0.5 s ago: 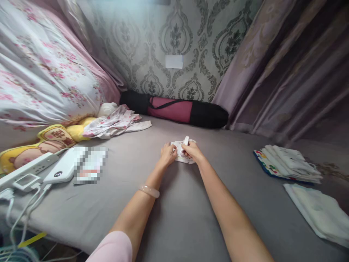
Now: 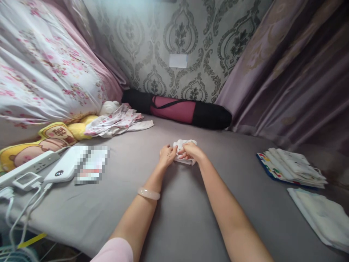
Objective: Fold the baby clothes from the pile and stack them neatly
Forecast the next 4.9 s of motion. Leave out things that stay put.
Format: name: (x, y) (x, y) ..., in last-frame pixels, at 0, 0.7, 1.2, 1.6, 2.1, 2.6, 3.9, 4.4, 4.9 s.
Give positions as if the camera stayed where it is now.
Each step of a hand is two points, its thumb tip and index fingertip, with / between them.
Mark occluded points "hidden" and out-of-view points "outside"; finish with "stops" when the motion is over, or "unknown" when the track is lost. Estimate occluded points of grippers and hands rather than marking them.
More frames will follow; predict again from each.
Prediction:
left hand: (176, 146)/(175, 152) (177, 153)/(173, 145) (174, 151)/(173, 145) (167, 147)/(169, 143) (173, 145)/(173, 148) (182, 149)/(175, 151) (189, 143)/(185, 142) (190, 148)/(188, 147) (197, 148)/(199, 145)
right hand: (181, 145)/(179, 148) (181, 146)/(180, 141) (181, 150)/(178, 144) (175, 155)/(173, 149) (174, 164)/(172, 154) (187, 169)/(181, 163) (208, 161)/(210, 157) stops

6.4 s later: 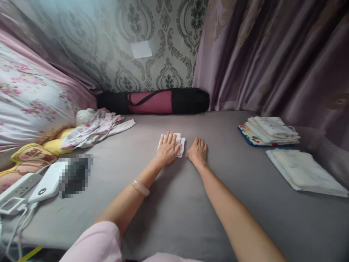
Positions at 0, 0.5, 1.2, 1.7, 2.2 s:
left hand: (179, 146)/(175, 137) (178, 159)/(176, 148) (123, 183)/(127, 176) (82, 180)/(77, 177) (90, 172)/(85, 170)
right hand: (195, 145)/(195, 139) (194, 145)/(194, 141) (186, 140)/(187, 145) (180, 140)/(185, 147) (169, 143)/(174, 139)

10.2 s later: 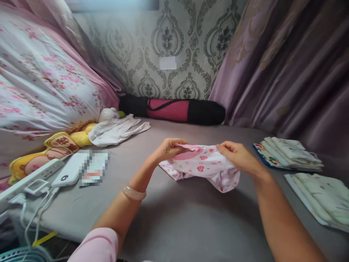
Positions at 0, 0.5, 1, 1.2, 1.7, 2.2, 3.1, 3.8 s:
pink heart-print baby shirt: (201, 164) (197, 170) (201, 166) (202, 166) (206, 164) (200, 154) (198, 125) (202, 120)
left hand: (189, 149)/(188, 149) (193, 147)/(186, 156) (179, 138)/(187, 150) (188, 154)/(189, 152) (190, 147)/(190, 148) (189, 130)/(185, 131) (178, 90)/(176, 95) (182, 93)/(180, 96)
right hand: (216, 148)/(218, 154) (196, 162)/(191, 154) (210, 149)/(206, 150) (217, 148)/(214, 148) (227, 152)/(224, 146) (229, 138)/(226, 140) (231, 101)/(229, 103) (226, 105)/(224, 108)

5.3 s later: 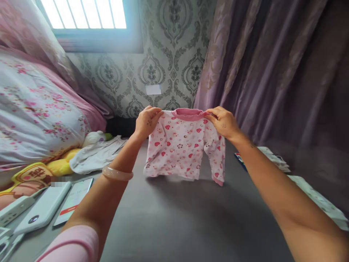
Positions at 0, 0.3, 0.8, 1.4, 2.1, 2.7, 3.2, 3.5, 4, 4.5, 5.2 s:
pink heart-print baby shirt: (183, 146) (186, 143) (179, 150) (186, 194) (179, 209) (177, 194) (177, 193) (180, 191) (183, 190) (181, 191) (181, 192)
left hand: (162, 114)/(162, 114) (163, 114)/(164, 117) (150, 119)/(152, 116) (147, 140)/(147, 139) (163, 164)/(162, 165) (163, 155)/(162, 156) (173, 154)/(174, 153) (191, 163)/(194, 164) (199, 165)/(199, 162) (207, 171)/(199, 160) (208, 173)/(201, 161)
right hand: (203, 115)/(202, 114) (207, 112)/(204, 115) (223, 120)/(216, 116) (214, 138)/(212, 145) (192, 163)/(192, 166) (189, 156)/(189, 157) (206, 152)/(203, 162) (213, 172)/(217, 179) (237, 185)/(243, 189) (249, 175)/(248, 173) (212, 163)/(210, 164)

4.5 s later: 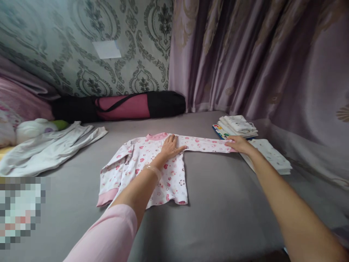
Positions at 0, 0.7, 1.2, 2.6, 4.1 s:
pink heart-print baby shirt: (161, 169) (161, 170) (160, 171) (161, 171) (154, 171)
left hand: (186, 147)/(178, 137) (186, 148)/(180, 137) (186, 149)/(180, 137) (185, 145)/(180, 137) (117, 152)/(115, 146)
right hand: (225, 144)/(224, 142) (191, 137)/(190, 139) (190, 135)/(189, 135) (208, 144)/(212, 140) (159, 141)/(163, 134)

